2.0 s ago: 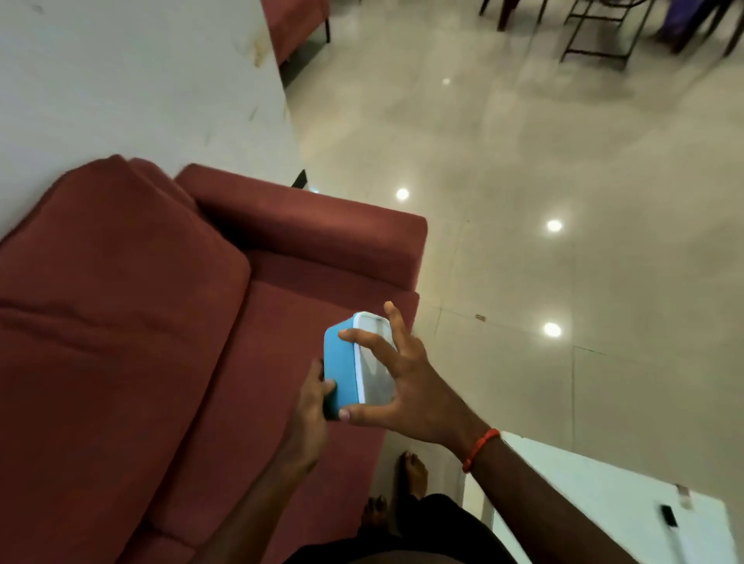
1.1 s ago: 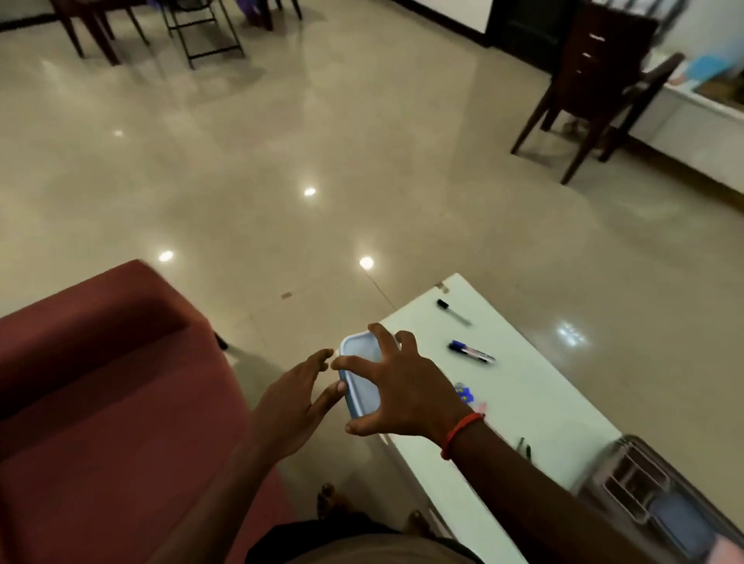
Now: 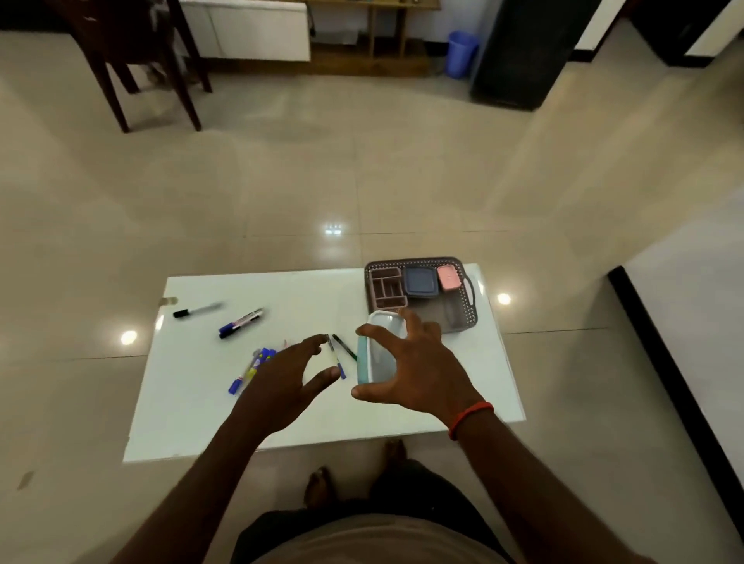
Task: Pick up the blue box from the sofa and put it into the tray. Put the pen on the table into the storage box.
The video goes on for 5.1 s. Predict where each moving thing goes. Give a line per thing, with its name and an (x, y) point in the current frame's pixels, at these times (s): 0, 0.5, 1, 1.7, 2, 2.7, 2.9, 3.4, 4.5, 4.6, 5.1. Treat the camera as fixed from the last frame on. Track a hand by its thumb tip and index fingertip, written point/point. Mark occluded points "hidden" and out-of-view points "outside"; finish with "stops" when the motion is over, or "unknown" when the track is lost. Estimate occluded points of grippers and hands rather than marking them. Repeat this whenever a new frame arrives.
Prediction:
blue box with white lid: (381, 349) (417, 333) (430, 311) (457, 322) (469, 340) (476, 344) stops
blue pen: (337, 358) (337, 358) (337, 358) (337, 358) (337, 358) (337, 358) (337, 358) (336, 352) (392, 309) (394, 311) (405, 312)
green pen: (345, 347) (345, 347) (345, 347) (345, 347) (345, 347) (345, 347) (345, 347) (349, 344) (424, 301) (422, 303) (419, 313)
left hand: (341, 367)/(327, 335) (392, 336)/(374, 319) (410, 324)/(402, 315) (405, 344)/(399, 336) (409, 365)/(406, 350) (355, 377)/(343, 355) (354, 372)/(343, 355) (336, 365)/(333, 358) (397, 309)/(390, 296) (398, 312)/(391, 299) (410, 315)/(403, 303)
right hand: (351, 396)/(360, 325) (410, 358)/(418, 291) (419, 313)/(437, 281) (431, 316)/(463, 299) (439, 334)/(474, 319) (347, 369)/(348, 352) (350, 360)/(350, 345) (349, 356)/(351, 336) (428, 297)/(432, 290) (425, 299)/(429, 291) (415, 313)/(417, 307)

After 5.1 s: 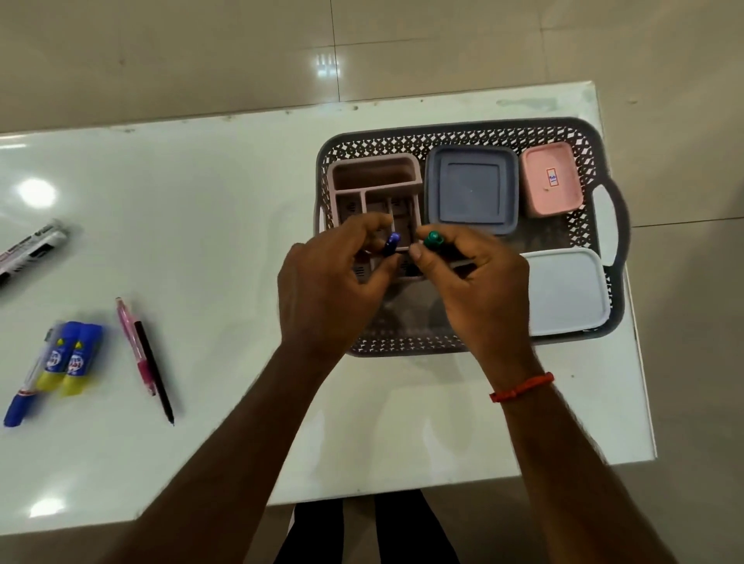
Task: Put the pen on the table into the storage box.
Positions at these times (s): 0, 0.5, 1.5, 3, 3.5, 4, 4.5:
blue pen: (391, 243) (413, 248) stops
pink pen: (135, 345) (135, 345) (135, 345) (190, 308) (321, 256) (366, 273) (407, 272)
black pen: (155, 371) (155, 371) (155, 371) (278, 305) (395, 254) (395, 272) (401, 257)
left hand: (404, 253)/(383, 214) (388, 270)/(374, 234) (136, 383)/(130, 362) (171, 322)/(152, 309) (326, 260)/(288, 211) (373, 281)/(364, 239) (371, 302)/(352, 262)
right hand: (419, 246)/(427, 223) (414, 311)/(437, 285) (177, 432)/(173, 383) (301, 306)/(310, 292) (414, 252)/(427, 228) (399, 277)/(411, 246) (422, 333)/(438, 298)

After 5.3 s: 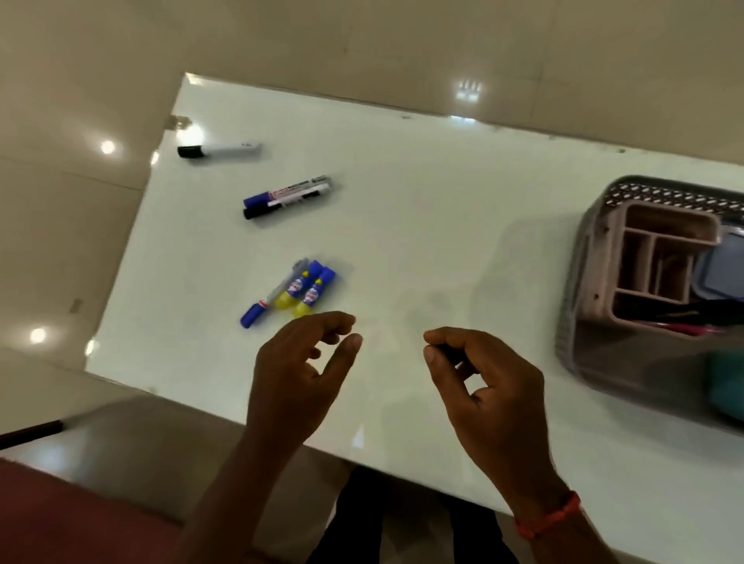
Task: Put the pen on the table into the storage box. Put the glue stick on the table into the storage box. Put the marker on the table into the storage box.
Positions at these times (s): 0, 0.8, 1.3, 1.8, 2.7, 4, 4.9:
blue and yellow glue stick: (315, 291) (316, 299) (340, 325) (548, 286) (701, 232) hidden hidden
blue and yellow glue stick: (298, 284) (302, 282) (309, 294) (416, 282) (673, 264) hidden hidden
left hand: (356, 336)/(352, 321) (287, 320)/(291, 292) (300, 325)/(307, 303) (405, 296)/(416, 285) (702, 274)/(684, 246) (476, 296)/(471, 295) (260, 323)/(249, 291)
right hand: (436, 350)/(431, 337) (325, 312)/(323, 293) (350, 328)/(346, 318) (546, 292)/(552, 249) (712, 242)/(733, 206) (629, 244)/(622, 236) (261, 225)/(262, 204)

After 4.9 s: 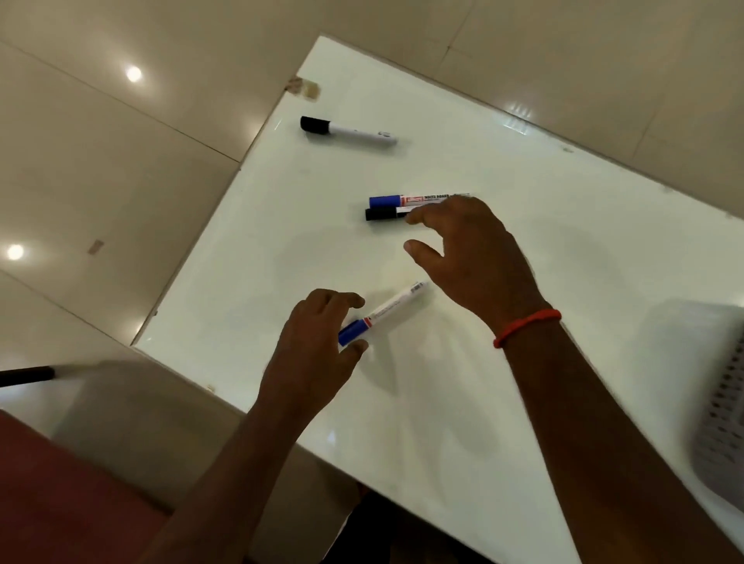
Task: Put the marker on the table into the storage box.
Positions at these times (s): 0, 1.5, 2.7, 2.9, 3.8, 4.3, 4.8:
blue-capped marker: (381, 312) (593, 296) outside outside stops
black-capped marker: (409, 212) (702, 317) outside outside stops
blue-capped marker: (416, 199) (416, 199) (416, 199) (416, 199) (416, 199) (416, 199) (413, 170)
left hand: (368, 345)/(361, 305) (617, 305)/(599, 273) outside outside (575, 295)/(566, 294) (340, 183)/(328, 135) (335, 174)/(332, 118)
right hand: (409, 239)/(409, 212) outside outside outside outside/(741, 304) (435, 190)/(437, 160) (378, 196)/(392, 153)

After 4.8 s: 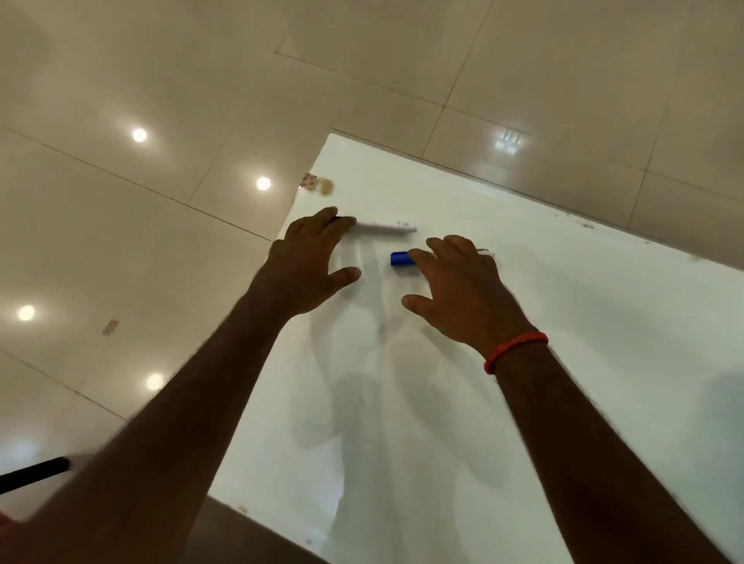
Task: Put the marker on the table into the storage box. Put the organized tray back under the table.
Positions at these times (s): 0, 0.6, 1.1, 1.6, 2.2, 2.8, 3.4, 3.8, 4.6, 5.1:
blue-capped marker: (432, 256) (440, 321) (644, 361) outside outside outside outside outside outside outside
black-capped marker: (372, 227) (384, 261) (590, 311) outside outside outside outside outside outside outside
left hand: (357, 271)/(349, 216) (360, 289)/(368, 270) (572, 304)/(569, 278) outside outside outside outside outside outside outside
right hand: (403, 294)/(412, 247) (453, 334)/(443, 307) (682, 384)/(691, 355) outside outside outside outside outside outside outside

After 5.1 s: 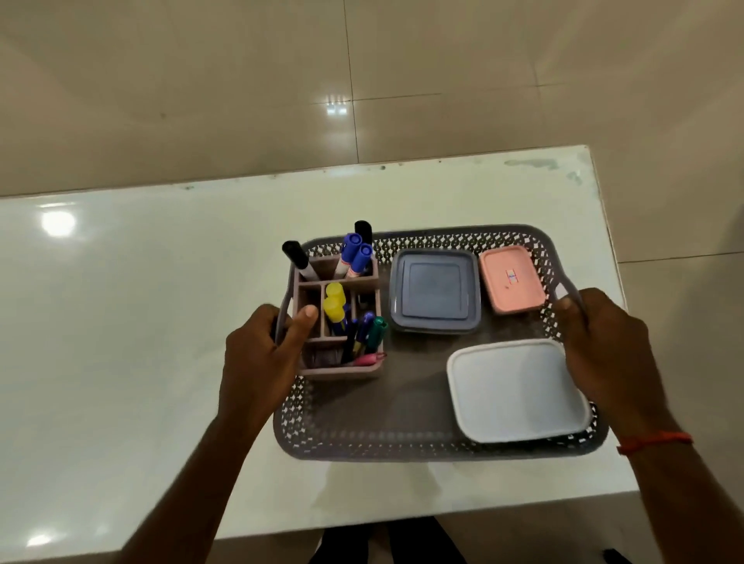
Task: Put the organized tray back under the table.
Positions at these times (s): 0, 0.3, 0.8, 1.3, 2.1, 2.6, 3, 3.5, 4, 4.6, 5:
blue box with white lid: (518, 391) (510, 416) (483, 416) (495, 496) outside hidden hidden hidden outside outside outside
blue pen: (363, 329) (339, 355) (295, 385) outside hidden hidden hidden hidden hidden hidden hidden
green pen: (375, 335) (352, 358) (311, 388) outside hidden hidden hidden hidden hidden hidden hidden
pink pen: (365, 359) (342, 383) (298, 407) outside hidden hidden hidden hidden hidden hidden hidden
black pen: (350, 342) (329, 361) (288, 384) outside hidden hidden hidden hidden hidden hidden hidden
blue and yellow glue stick: (336, 293) (314, 310) (267, 321) (24, 405) hidden hidden hidden hidden hidden hidden hidden
blue and yellow glue stick: (335, 313) (313, 330) (267, 344) (28, 464) hidden hidden hidden hidden hidden hidden hidden
blue-capped marker: (359, 261) (345, 279) (304, 283) (128, 306) hidden hidden hidden hidden hidden hidden hidden
black-capped marker: (363, 233) (349, 247) (306, 247) (107, 215) hidden hidden hidden hidden hidden hidden hidden
blue-capped marker: (346, 255) (331, 270) (285, 276) (62, 292) hidden hidden hidden hidden hidden hidden hidden
black-capped marker: (300, 261) (278, 272) (216, 280) outside hidden hidden hidden hidden hidden hidden hidden
grey perforated tray: (435, 343) (423, 367) (388, 363) (335, 440) hidden hidden hidden hidden hidden hidden hidden
left hand: (306, 305)/(289, 341) (279, 320)/(264, 358) (220, 331)/(203, 382) outside unknown
right hand: (569, 296)/(571, 322) (560, 327)/(561, 354) (548, 331)/(548, 360) (682, 402)/(670, 452) unknown

